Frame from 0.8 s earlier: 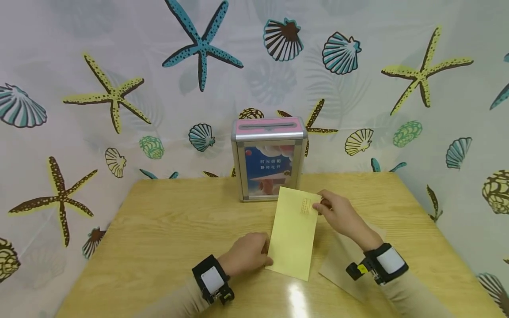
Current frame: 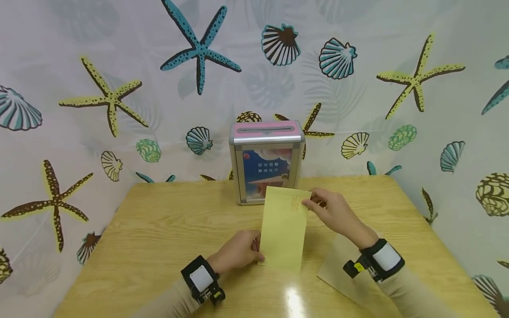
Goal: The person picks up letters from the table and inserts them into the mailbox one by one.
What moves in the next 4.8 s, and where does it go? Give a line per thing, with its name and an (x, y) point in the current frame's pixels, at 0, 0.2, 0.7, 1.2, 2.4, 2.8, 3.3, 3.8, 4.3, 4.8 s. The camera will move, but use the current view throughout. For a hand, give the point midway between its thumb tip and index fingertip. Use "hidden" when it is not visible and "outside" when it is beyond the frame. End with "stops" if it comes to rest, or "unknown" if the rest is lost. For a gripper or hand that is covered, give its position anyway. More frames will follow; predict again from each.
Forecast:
yellow envelope: (284, 229) (281, 222) (279, 187) (272, 110) (265, 87) (266, 103) (265, 101) (273, 97) (270, 109) (269, 116)
left hand: (263, 251) (263, 246) (260, 217) (257, 157) (251, 123) (251, 127) (251, 126) (249, 122) (252, 115) (254, 122)
right hand: (304, 202) (301, 196) (300, 172) (295, 154) (288, 118) (288, 123) (288, 101) (292, 104) (289, 113) (291, 97)

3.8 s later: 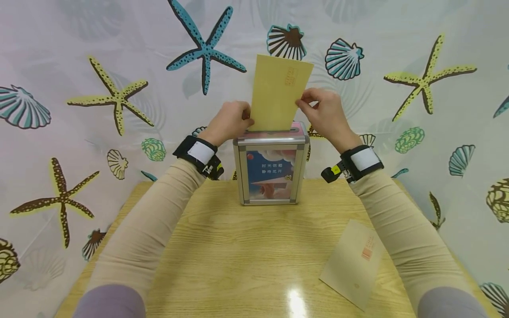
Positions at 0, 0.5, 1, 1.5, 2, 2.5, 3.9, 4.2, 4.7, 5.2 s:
yellow envelope: (278, 97) (275, 110) (274, 116) (272, 119) (270, 122) (272, 124) hidden hidden hidden hidden
left hand: (254, 123) (257, 116) (258, 123) (257, 120) (257, 116) (259, 123) (261, 140) (272, 152) (295, 195) (320, 227)
right hand: (297, 105) (294, 114) (296, 98) (295, 105) (290, 116) (290, 115) (299, 143) (324, 162) (349, 201) (377, 223)

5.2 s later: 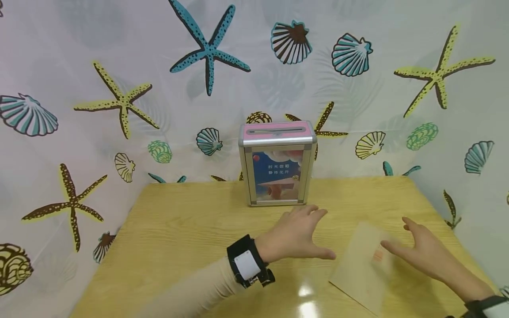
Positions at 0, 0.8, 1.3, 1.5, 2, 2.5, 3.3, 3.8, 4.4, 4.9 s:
brown paper envelope: (364, 266) (361, 262) (364, 262) (363, 263) (363, 262) (362, 264) (356, 261) (322, 273) (294, 250) (302, 199)
left hand: (329, 229) (327, 266) (325, 268) (326, 268) (326, 270) (328, 281) (320, 269) (290, 279) (265, 262) (270, 222)
right hand: (388, 224) (383, 237) (385, 237) (385, 243) (382, 245) (383, 248) (384, 243) (355, 249) (327, 223) (323, 200)

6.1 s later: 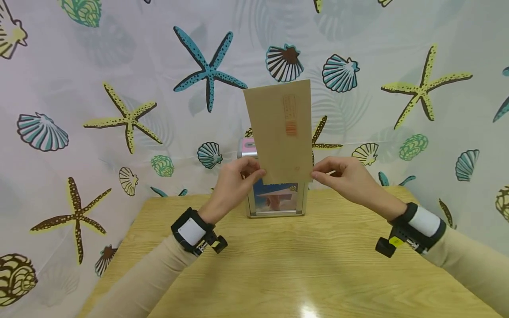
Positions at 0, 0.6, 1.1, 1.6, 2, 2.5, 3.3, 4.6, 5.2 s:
brown paper envelope: (282, 133) (285, 97) (290, 89) (282, 82) (272, 88) (273, 104) (272, 111) (273, 127) (274, 127)
left hand: (264, 171) (266, 144) (264, 131) (261, 121) (257, 123) (257, 134) (256, 142) (259, 132) (259, 133)
right hand: (311, 175) (314, 145) (310, 132) (304, 120) (297, 120) (295, 131) (294, 109) (294, 123) (294, 110)

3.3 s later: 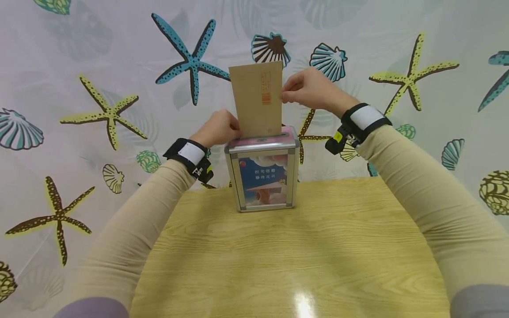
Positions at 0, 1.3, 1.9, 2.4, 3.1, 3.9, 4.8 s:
brown paper envelope: (258, 104) (260, 120) (261, 121) (261, 124) (262, 125) (262, 127) (261, 130)
left hand: (243, 136) (246, 126) (247, 127) (245, 117) (247, 120) (247, 118) (247, 126)
right hand: (281, 101) (282, 116) (281, 103) (281, 112) (280, 112) (281, 112) (279, 123)

